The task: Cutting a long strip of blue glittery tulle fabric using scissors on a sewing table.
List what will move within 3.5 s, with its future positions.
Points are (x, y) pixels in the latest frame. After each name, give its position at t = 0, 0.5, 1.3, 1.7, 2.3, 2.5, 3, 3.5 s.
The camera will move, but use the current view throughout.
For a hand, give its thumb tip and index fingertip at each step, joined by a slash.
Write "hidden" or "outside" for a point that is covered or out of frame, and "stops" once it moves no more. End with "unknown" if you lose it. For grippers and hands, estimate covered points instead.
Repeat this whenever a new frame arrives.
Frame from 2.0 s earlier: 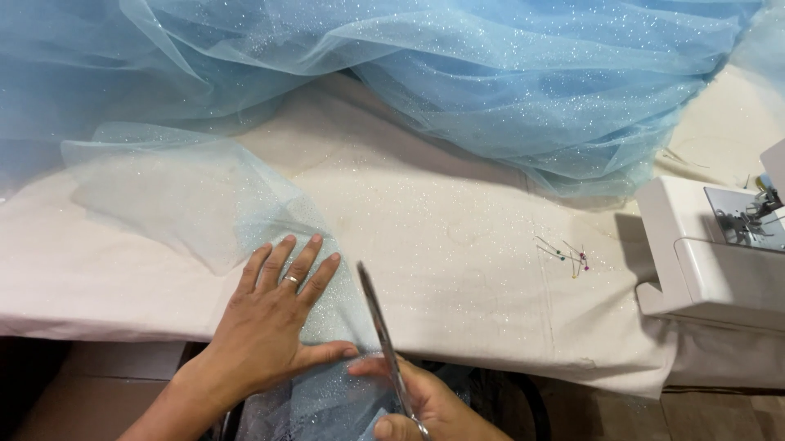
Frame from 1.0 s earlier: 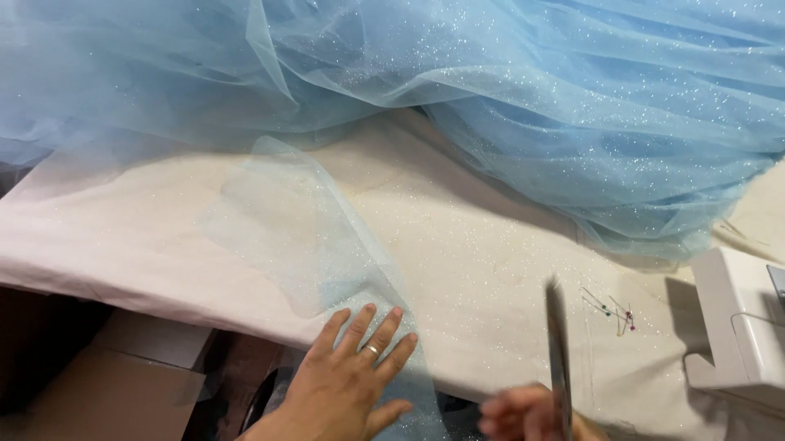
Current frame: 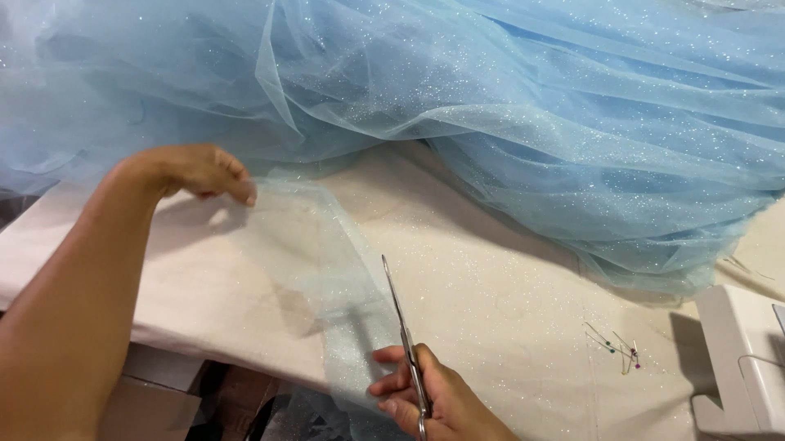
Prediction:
silver metal scissors: (408, 347) (405, 344) (403, 343) (401, 342) (403, 343) (403, 342) (404, 348) (511, 434)
long strip of blue glittery tulle: (347, 294) (350, 273) (350, 277) (352, 302) (355, 287) (355, 288) (361, 315) (375, 318)
left hand: (256, 199)/(251, 201) (349, 145)/(347, 142) (349, 180)/(360, 168) (403, 265)/(391, 213) (402, 222)/(389, 170) (402, 206)/(389, 160) (371, 281)/(381, 254) (379, 380)/(392, 280)
right hand: (385, 401)/(375, 361) (381, 403)/(374, 360) (380, 403)/(374, 360) (380, 404)/(374, 358) (382, 407)/(376, 364) (382, 407)/(376, 365) (382, 406)/(374, 363) outside

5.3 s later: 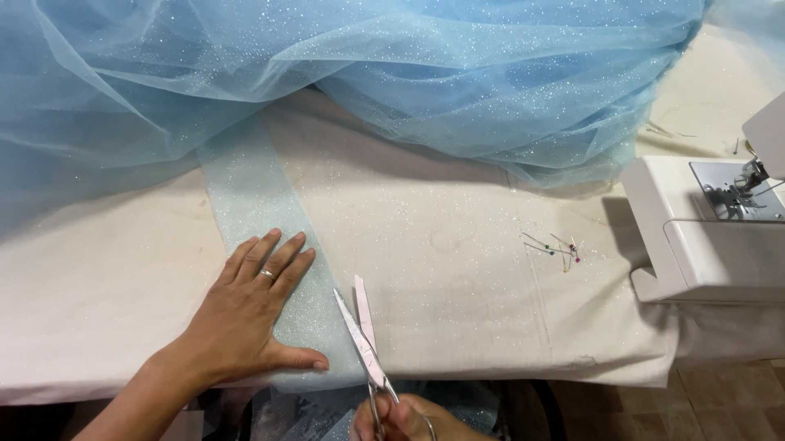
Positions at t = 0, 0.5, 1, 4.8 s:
silver metal scissors: (374, 370) (367, 357) (362, 349) (413, 406)
left hand: (328, 371)/(313, 252) (328, 371)/(311, 251) (328, 372)/(317, 254) outside/(357, 323)
right hand: (398, 404)/outside (405, 385)/(369, 429) (381, 383)/(375, 419) outside/(397, 403)

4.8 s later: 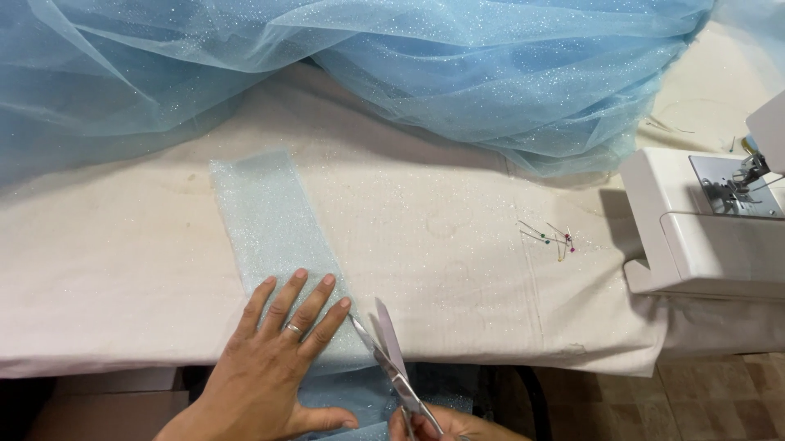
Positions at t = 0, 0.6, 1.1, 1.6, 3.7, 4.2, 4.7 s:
silver metal scissors: (402, 387) (387, 375) (374, 364) (366, 350) hidden hidden (368, 364)
long strip of blue glittery tulle: (294, 282) (294, 277) (292, 276) (290, 273) (307, 350) (306, 344) (311, 340)
left hand: (359, 427)/(349, 301) (353, 384)/(338, 291) (352, 385)/(336, 292) (352, 387)/(337, 294) (325, 281)/(307, 225) (326, 265)/(305, 220) (323, 267)/(307, 214)

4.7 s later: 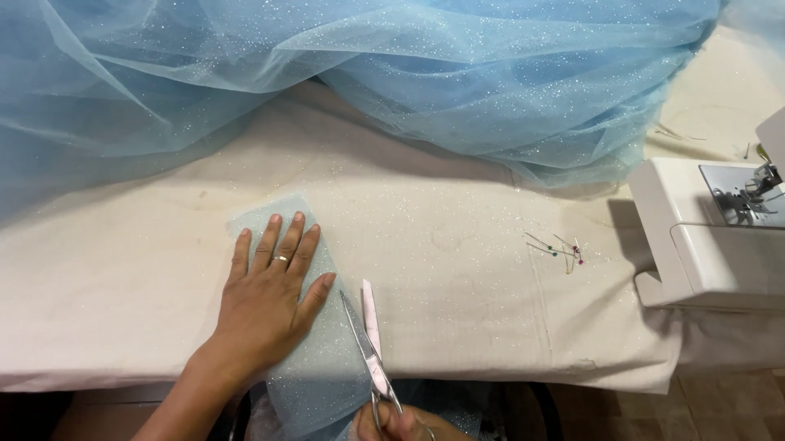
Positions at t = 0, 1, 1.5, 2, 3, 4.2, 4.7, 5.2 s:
silver metal scissors: (378, 374) hidden hidden hidden (348, 293) (336, 265) (329, 255) (325, 247)
long strip of blue glittery tulle: (321, 349) (323, 343) (319, 343) (320, 341) (317, 324) (313, 289) (310, 281) (309, 275)
left hand: (333, 278)/(317, 226) (326, 276)/(310, 222) (321, 279)/(302, 221) (321, 279)/(298, 222) (322, 278)/(298, 219) stops

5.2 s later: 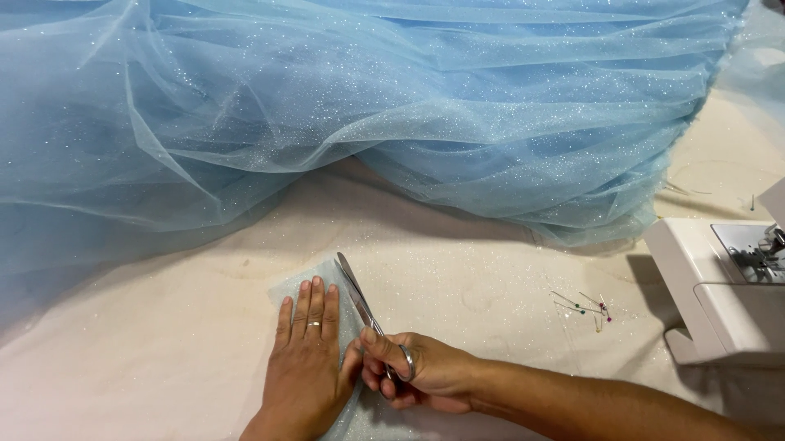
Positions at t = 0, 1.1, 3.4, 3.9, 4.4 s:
silver metal scissors: (368, 321) (369, 314) (439, 250) stops
long strip of blue glittery tulle: (346, 343) (350, 362) (311, 327) (248, 238) (248, 48)
right hand: (359, 326)/(374, 374) (354, 318)/(376, 357) outside outside outside

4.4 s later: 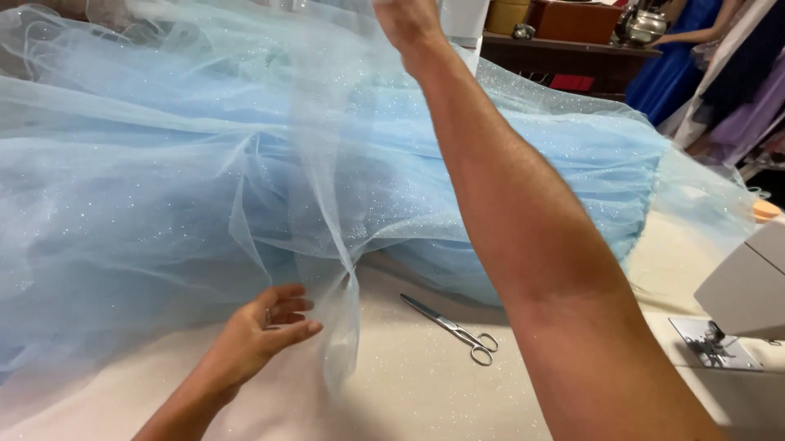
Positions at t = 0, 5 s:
long strip of blue glittery tulle: (329, 172) outside

